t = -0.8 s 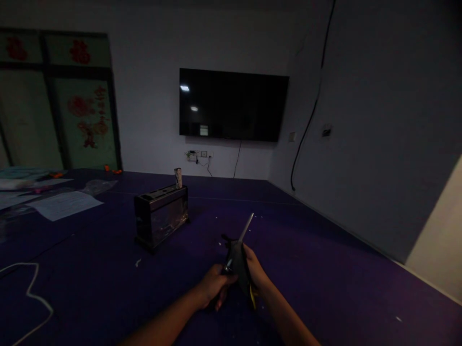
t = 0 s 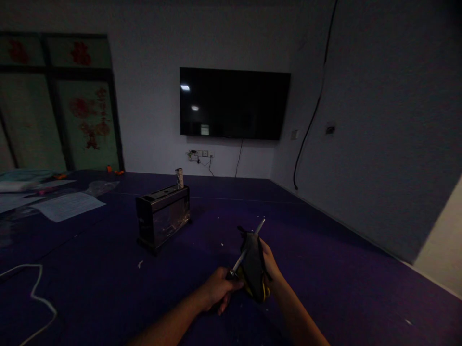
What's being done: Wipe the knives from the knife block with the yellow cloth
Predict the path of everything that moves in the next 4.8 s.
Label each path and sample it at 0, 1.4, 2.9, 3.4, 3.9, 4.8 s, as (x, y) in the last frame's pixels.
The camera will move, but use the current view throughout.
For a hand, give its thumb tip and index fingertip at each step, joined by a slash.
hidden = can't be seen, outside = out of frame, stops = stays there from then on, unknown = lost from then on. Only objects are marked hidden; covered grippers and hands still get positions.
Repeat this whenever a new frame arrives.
yellow and grey cloth: (254, 268) (256, 268) (247, 273) (252, 260) (250, 262) (245, 267)
right hand: (250, 245)/(247, 238) (250, 246)/(248, 239) (240, 251)/(239, 248) (245, 246)/(243, 242) unknown

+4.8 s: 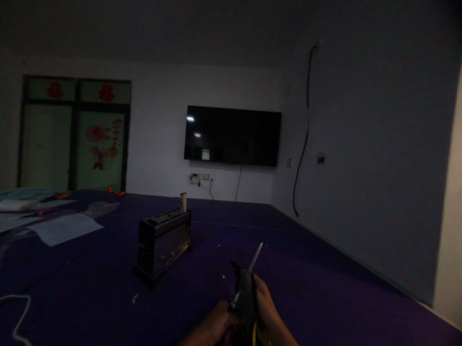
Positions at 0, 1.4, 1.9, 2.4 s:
black-handled knife: (245, 281) (247, 290) (244, 280) (243, 280)
yellow and grey cloth: (248, 302) hidden (248, 310) (247, 311)
left hand: (248, 318)/(240, 330) (248, 331)/(238, 339) (245, 322)/(237, 333) (244, 321)/(237, 333)

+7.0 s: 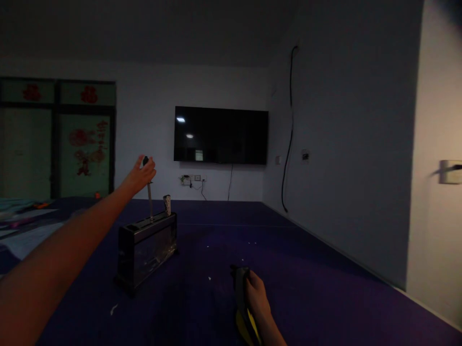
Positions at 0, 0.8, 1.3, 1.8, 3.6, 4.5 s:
black-handled knife: (149, 185) (157, 210) (153, 208) (149, 206) (149, 206) (199, 195)
yellow and grey cloth: (244, 307) (242, 307) (242, 309) (230, 319) (250, 320) (238, 313)
black knife block: (148, 251) (148, 251) (148, 251) (148, 251) (147, 244) (189, 241)
left hand: (150, 175)/(156, 178) (154, 211)/(164, 213) (155, 210)/(165, 211) (127, 214)/(104, 217) (132, 223)/(117, 226) (165, 214)/(166, 207)
right hand: (242, 273)/(237, 274) (240, 273)/(234, 275) (240, 275)/(233, 275) (222, 296)/(219, 287) (235, 278)/(235, 278) (219, 227)/(227, 207)

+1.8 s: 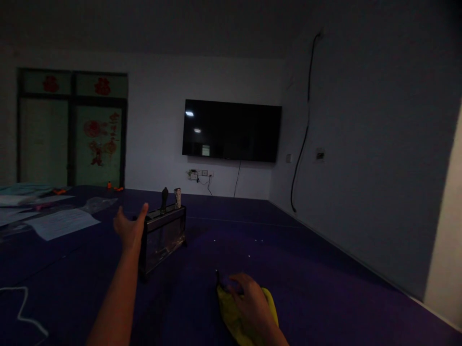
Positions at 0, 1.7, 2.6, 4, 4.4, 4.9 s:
black-handled knife: (165, 199) (165, 199) (212, 190) (291, 212) (287, 212) (281, 213)
yellow and grey cloth: (242, 313) (261, 316) (252, 308) stops
black knife block: (162, 239) (159, 234) (203, 234) (288, 251) (286, 250) (279, 250)
left hand: (141, 204)/(120, 206) (146, 214)/(131, 216) (180, 207)/(179, 200) (168, 201)/(188, 203) (175, 201)/(174, 213) (181, 207)/(182, 209)
right hand: (232, 290)/(228, 281) (244, 273)/(244, 273) (233, 223)/(239, 203) (294, 242)/(330, 247) (290, 239)/(332, 247) (291, 228)/(326, 229)

